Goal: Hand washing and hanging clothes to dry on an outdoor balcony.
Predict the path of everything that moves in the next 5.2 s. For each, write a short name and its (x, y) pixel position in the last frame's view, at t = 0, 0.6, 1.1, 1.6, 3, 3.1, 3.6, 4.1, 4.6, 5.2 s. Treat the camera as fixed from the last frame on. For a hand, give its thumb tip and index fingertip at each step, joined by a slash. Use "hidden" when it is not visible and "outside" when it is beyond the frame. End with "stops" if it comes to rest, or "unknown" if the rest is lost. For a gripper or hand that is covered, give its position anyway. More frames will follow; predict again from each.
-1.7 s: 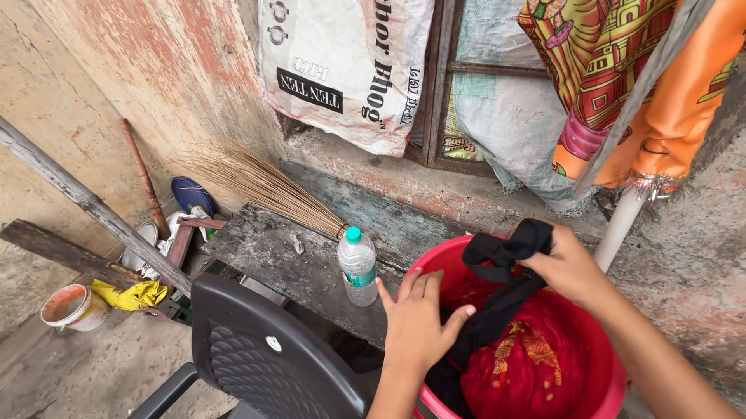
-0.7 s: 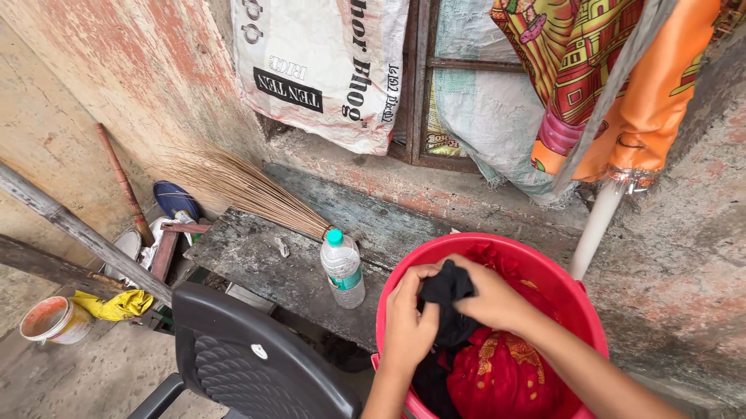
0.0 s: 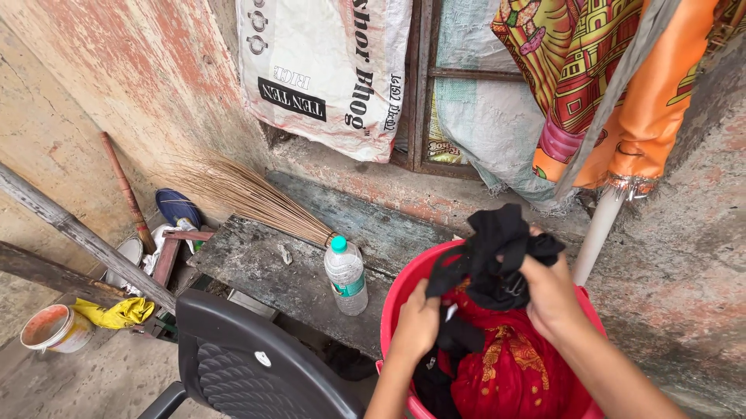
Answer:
black garment: (494, 265) (438, 295) (427, 287) (447, 291) (434, 278) (436, 280) (428, 358) stops
plain dark red shirt: hidden hidden hidden hidden (499, 270) (506, 253) (492, 235) (442, 217) (513, 243) (475, 220)
left hand: (434, 295)/(433, 280) (459, 293)/(442, 260) (419, 283)/(414, 258) (428, 293)/(436, 265) (416, 284)/(406, 247) (419, 286)/(406, 242) (457, 275)/(452, 249) (418, 207)/(433, 182) (471, 252)/(433, 189) (433, 252)/(428, 204)
right hand: (506, 256)/(505, 237) (456, 330)/(448, 260) (449, 364)/(444, 362) (454, 362)/(442, 346) (568, 170)/(561, 175) (581, 141)/(576, 144) (559, 133)/(556, 137) (442, 304)/(441, 224) (497, 220)/(474, 216) (556, 146)/(464, 160)

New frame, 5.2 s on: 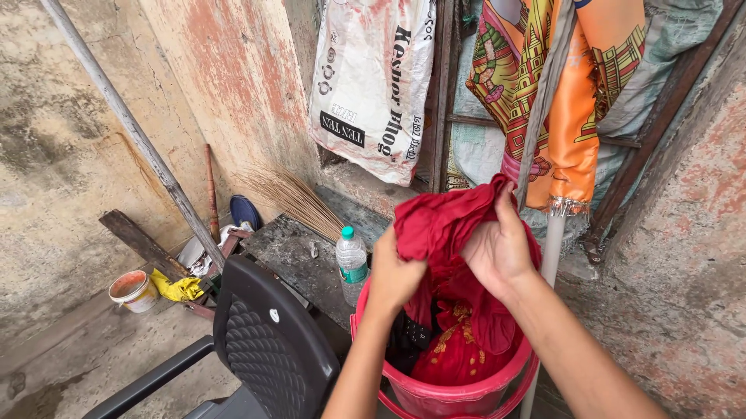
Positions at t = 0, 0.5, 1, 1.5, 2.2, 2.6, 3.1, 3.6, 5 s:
plain dark red shirt: (452, 233) (450, 206) (338, 258) (149, 405) (246, 384) (274, 393) (306, 401) (238, 414) outside
left hand: (420, 254)/(422, 218) (434, 202)/(440, 169) (288, 230)/(279, 191) (148, 322)/(144, 283) (221, 407)/(227, 298) (278, 352)/(308, 343) (325, 376)/(350, 359) (221, 377)/(236, 346) outside
right hand: (509, 184)/(450, 189) (511, 206)/(444, 196) (438, 249)/(400, 244) (312, 317)/(302, 281) (256, 325)/(256, 273) (287, 295)/(289, 254) (261, 310)/(284, 290) (196, 295)/(186, 289) outside

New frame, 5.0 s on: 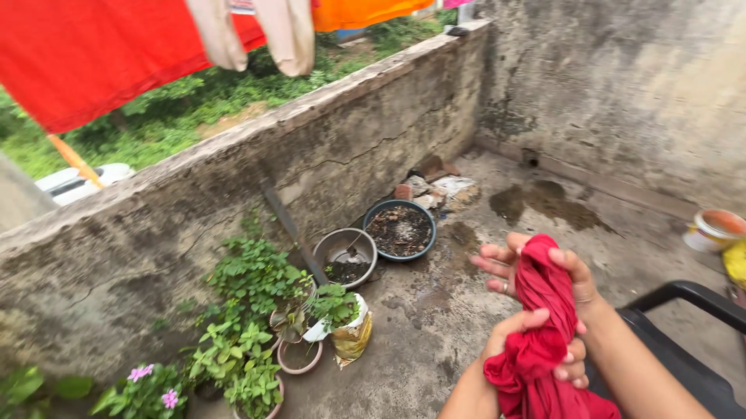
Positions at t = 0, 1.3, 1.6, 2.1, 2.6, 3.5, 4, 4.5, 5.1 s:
plain dark red shirt: (542, 332) (439, 178) (423, 192) (388, 174) (394, 163) (403, 131) (403, 120) (393, 111) (381, 121)
left hand: (533, 314)/(563, 337) (447, 173)/(455, 181) (436, 171)/(433, 176) (406, 146)/(396, 145) (404, 147)/(396, 146) (394, 125)/(394, 127) (415, 110)/(411, 109) (404, 110)/(394, 101) (389, 116)/(385, 115)
right hand: (558, 253)/(515, 246) (414, 139)/(411, 144) (395, 140)/(403, 153) (376, 121)/(384, 127) (373, 116)/(381, 124) (422, 121)/(418, 109) (421, 116)/(417, 111) (405, 101)/(393, 107) (393, 107)/(380, 120)

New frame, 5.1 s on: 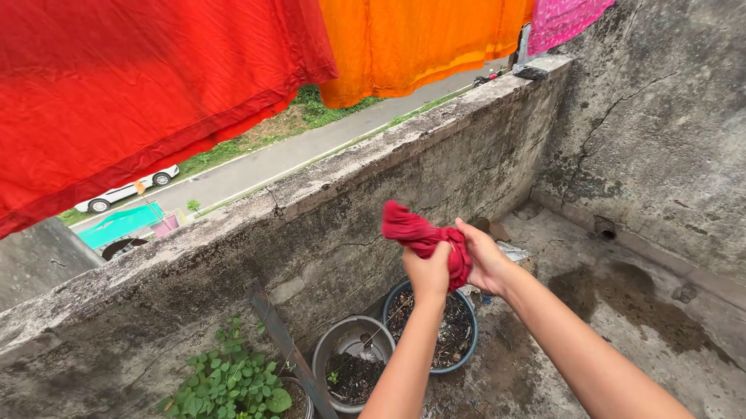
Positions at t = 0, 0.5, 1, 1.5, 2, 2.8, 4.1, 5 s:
plain dark red shirt: (431, 242) (434, 218) (418, 207) (388, 217) (329, 235) (338, 217) (349, 245) (377, 234)
left hand: (449, 241)/(440, 234) (445, 214)/(435, 205) (426, 210)/(411, 204) (382, 224)/(372, 211) (328, 228)/(314, 226) (356, 214)/(337, 213) (337, 237)/(343, 237) (345, 238)/(373, 240)
right hand: (456, 220)/(430, 235) (460, 191)/(446, 197) (406, 206)/(404, 212) (355, 220)/(356, 230) (359, 208)/(347, 211) (355, 200)/(339, 207) (356, 201)/(339, 220) (371, 210)/(385, 187)

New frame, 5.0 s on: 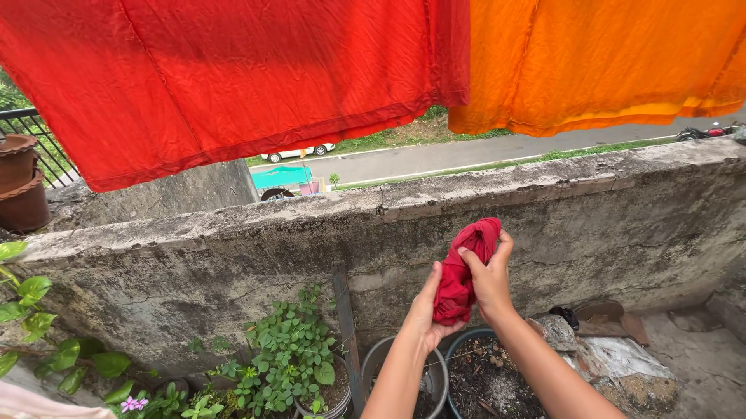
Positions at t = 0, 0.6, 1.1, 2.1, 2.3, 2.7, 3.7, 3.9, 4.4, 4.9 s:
plain dark red shirt: (463, 274) (464, 272) (475, 279) (462, 291) (468, 290) (469, 293) (468, 271) (476, 283) (488, 284) (473, 326)
left hand: (428, 265)/(458, 277) (470, 281)/(439, 263) (481, 287)/(446, 245) (455, 267)/(441, 267) (468, 271)/(453, 273) (468, 267)/(460, 270) (450, 269)/(445, 262) (454, 264)/(447, 258) (409, 268)/(420, 261) (395, 284)/(392, 275)
right hand: (465, 248)/(491, 229) (481, 239)/(479, 221) (487, 236)/(453, 241) (469, 252)/(446, 260) (469, 252)/(456, 269) (457, 258)/(451, 264) (490, 247)/(476, 237) (492, 281)/(484, 250) (549, 246)/(538, 228) (538, 263)/(528, 241)

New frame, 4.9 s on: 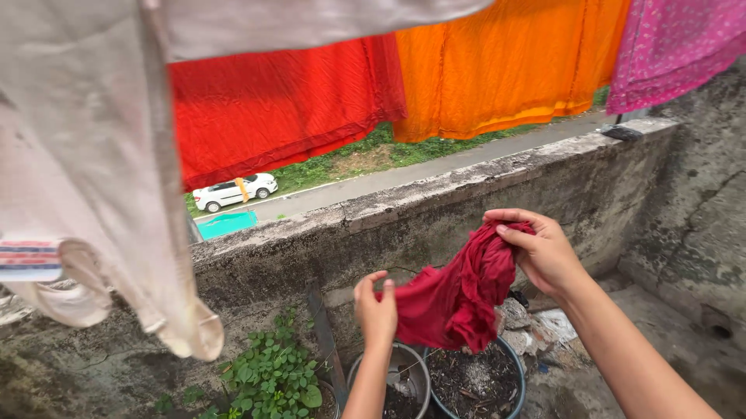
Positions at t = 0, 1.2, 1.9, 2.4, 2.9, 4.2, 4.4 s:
plain dark red shirt: (464, 291) outside outside outside outside outside outside
left hand: (388, 280)/(383, 274) (580, 387)/(571, 354) (537, 389)/(534, 393) (471, 379)/(490, 382) (372, 359)/(373, 353) (311, 346)/(330, 354) (311, 343)/(327, 350)
right hand: (501, 228)/(490, 214) (600, 350)/(587, 325) outside/(610, 400) (620, 408)/(603, 379) (654, 403)/(634, 388) (719, 384)/(700, 377) outside/(654, 392)

